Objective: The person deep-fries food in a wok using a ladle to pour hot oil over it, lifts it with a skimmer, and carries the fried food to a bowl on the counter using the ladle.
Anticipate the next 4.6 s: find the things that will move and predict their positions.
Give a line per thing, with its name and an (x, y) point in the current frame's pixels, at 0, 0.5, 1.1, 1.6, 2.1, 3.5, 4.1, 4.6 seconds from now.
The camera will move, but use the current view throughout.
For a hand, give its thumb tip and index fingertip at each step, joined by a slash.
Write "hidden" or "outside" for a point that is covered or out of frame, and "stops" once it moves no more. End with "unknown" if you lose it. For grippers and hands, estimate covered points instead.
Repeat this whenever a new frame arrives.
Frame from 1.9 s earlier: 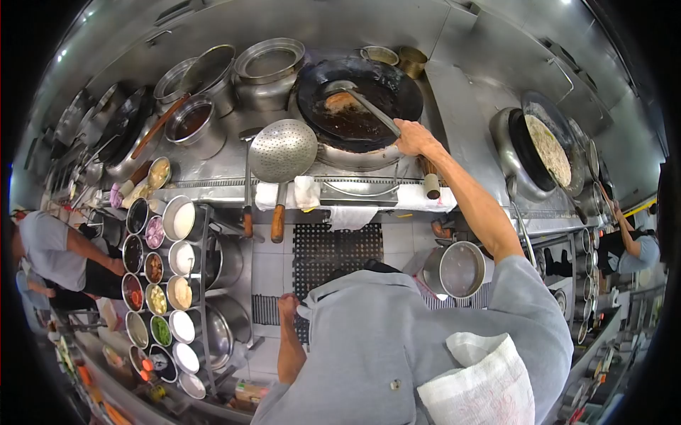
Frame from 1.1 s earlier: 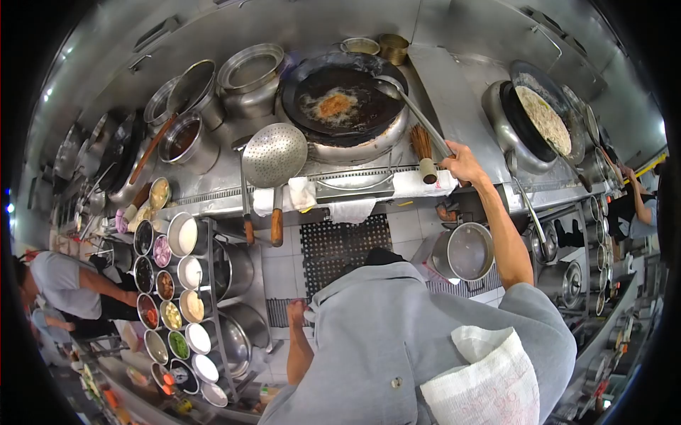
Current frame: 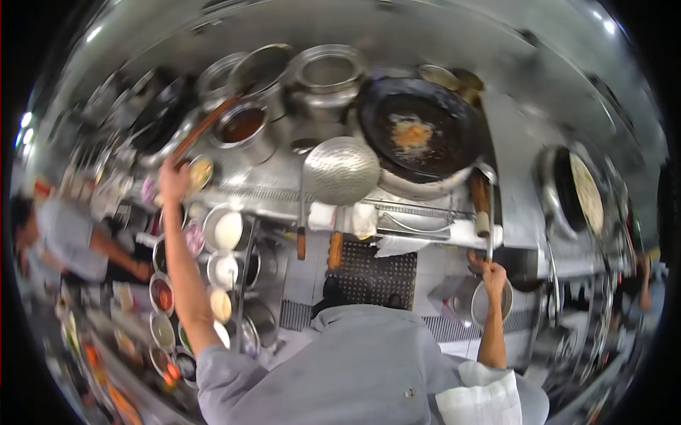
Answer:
mesh strainer with long wooden handle: (232, 100) (241, 94) (422, 94) (473, 126) (450, 112) (439, 126) (472, 139) (484, 133)
left hand: (198, 133)/(181, 122) (210, 135)/(203, 128) (373, 236)/(371, 206) (396, 263)/(389, 251) (403, 312)/(395, 309) (369, 331)/(371, 327) (353, 371)/(355, 371) (361, 347)/(362, 342)
right hand: (483, 253)/(483, 259) (370, 274)/(374, 270) (379, 191)/(391, 163) (499, 184)/(497, 169) (501, 161)/(492, 151) (506, 213)/(496, 190) (513, 236)/(508, 210) (512, 210)/(509, 187)

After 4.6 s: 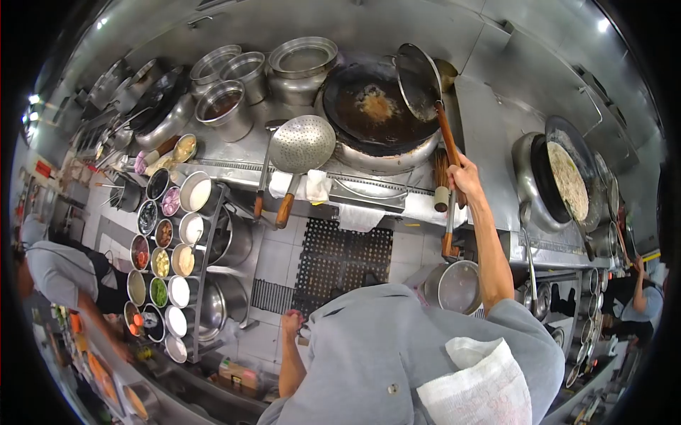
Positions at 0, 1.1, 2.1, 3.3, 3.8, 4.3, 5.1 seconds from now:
mesh strainer with long wooden handle: (438, 106) (459, 68) (241, 74) (230, 82) stops
long metal wok spatula: (265, 170) (265, 170) (265, 170) (265, 170) (265, 170) (265, 170) (267, 138)
left hand: (299, 305)/(302, 301) (339, 288)/(328, 294) (226, 312)/(231, 314) (240, 182)/(255, 189) (281, 329)/(278, 327) (288, 287)/(297, 293) (265, 164)/(268, 173)
right hand: (448, 164)/(446, 144) (472, 100)/(470, 82) (200, 80)/(198, 86) (360, 301)/(357, 305) (385, 285)/(384, 288) (452, 238)/(448, 240) (344, 204)/(349, 186)

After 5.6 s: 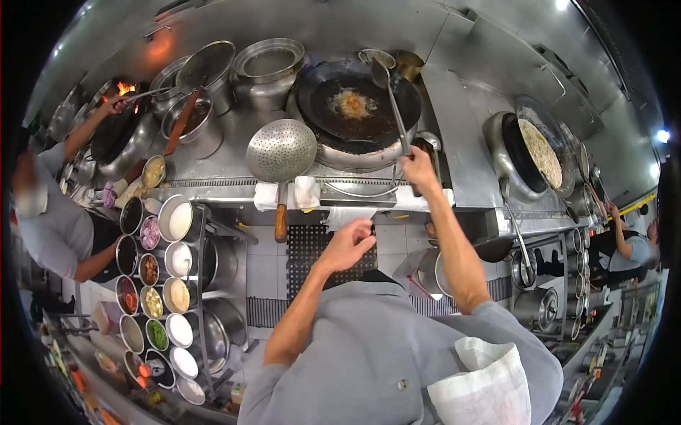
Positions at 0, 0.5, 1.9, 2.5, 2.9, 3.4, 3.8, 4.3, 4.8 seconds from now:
long metal wok spatula: (396, 112) (382, 132) (377, 110) (412, 109) (406, 125) (406, 118) (396, 127) (404, 140) (400, 118)
left hand: (376, 235)/(372, 219) (312, 263)/(309, 256) (298, 272)/(294, 265) (302, 278)/(298, 271) (293, 279)/(290, 275) (282, 283)/(284, 281) (276, 283)/(281, 279) (279, 291)/(284, 288) (282, 299)/(286, 295)
right hand: (398, 151)/(399, 148) (385, 154)/(388, 160) (417, 130)/(398, 115) (444, 138)/(433, 121) (441, 160)/(429, 139) (412, 149)/(411, 152) (406, 151)/(405, 154) (400, 153)/(399, 158) (397, 136)/(397, 141)

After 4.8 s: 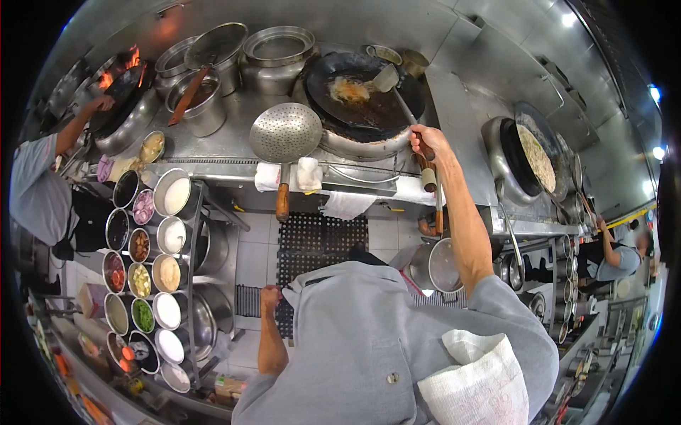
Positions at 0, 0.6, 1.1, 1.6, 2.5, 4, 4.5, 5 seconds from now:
long metal wok spatula: (406, 109) (395, 112) (418, 118) (402, 120) (399, 123) (391, 107) (370, 101) (384, 105)
left hand: (279, 279)/(283, 277) (276, 280)/(281, 279) (278, 272)/(283, 274) (277, 270)/(282, 272) (276, 253)/(279, 253) (272, 282)/(277, 284) (275, 289)/(280, 292) (278, 291)/(284, 292)
right hand: (408, 121)/(408, 126) (400, 132)/(403, 137) (416, 137)/(416, 142) (413, 131)/(407, 135) (412, 135)/(404, 137) (402, 125)/(401, 129) (381, 123)/(383, 116) (397, 132)/(397, 131)

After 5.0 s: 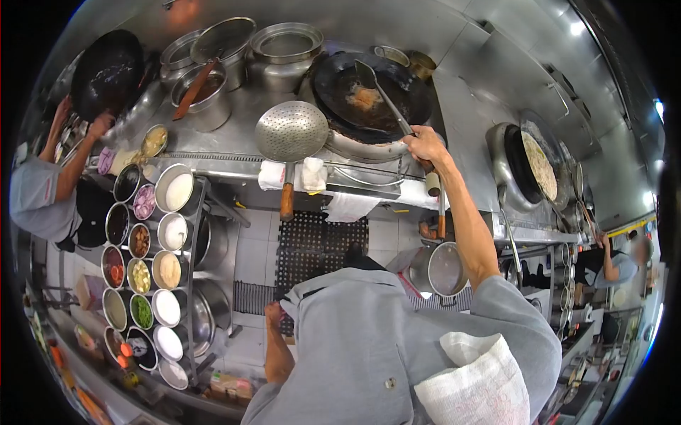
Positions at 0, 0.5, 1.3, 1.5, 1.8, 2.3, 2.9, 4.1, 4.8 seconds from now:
long metal wok spatula: (394, 109) (411, 122) (416, 136) (417, 130) (401, 122) (399, 109) (389, 108) (416, 133) (373, 112)
left hand: (280, 291)/(286, 293) (289, 283)/(296, 287) (317, 280)/(322, 275) (323, 298)/(325, 296) (314, 304)/(317, 303) (286, 280)/(289, 278) (295, 277)/(297, 278) (305, 271)/(307, 272) (286, 281)/(288, 283)
right hand: (406, 137)/(406, 136) (425, 161)/(422, 152) (435, 181)/(436, 173) (440, 161)/(437, 157) (418, 144)/(415, 143) (424, 140)/(420, 130) (418, 134)/(416, 121) (440, 159)/(437, 150) (390, 161)/(390, 137)

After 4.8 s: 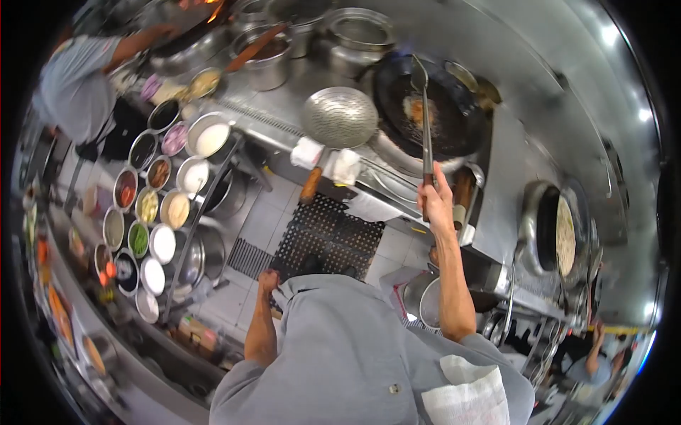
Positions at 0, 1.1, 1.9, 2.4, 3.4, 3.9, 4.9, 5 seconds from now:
steel ladle with wooden handle: (471, 202) (471, 202) (471, 202) (471, 202) (472, 208) (478, 169) (467, 149) (467, 148)
long metal wok spatula: (426, 127) (294, 129) stops
left hand: (284, 261)/(285, 263) (284, 303)/(285, 301) (349, 327)/(346, 328) (337, 332)/(336, 337) (291, 302)/(294, 301) (295, 247)/(299, 249) stops
right hand: (424, 184)/(432, 160) (377, 294)/(377, 291) (390, 365)/(388, 365) (424, 349)/(419, 352) (468, 243)/(466, 244) (479, 202)/(479, 198) (475, 181)/(473, 178) (474, 186)/(472, 180)

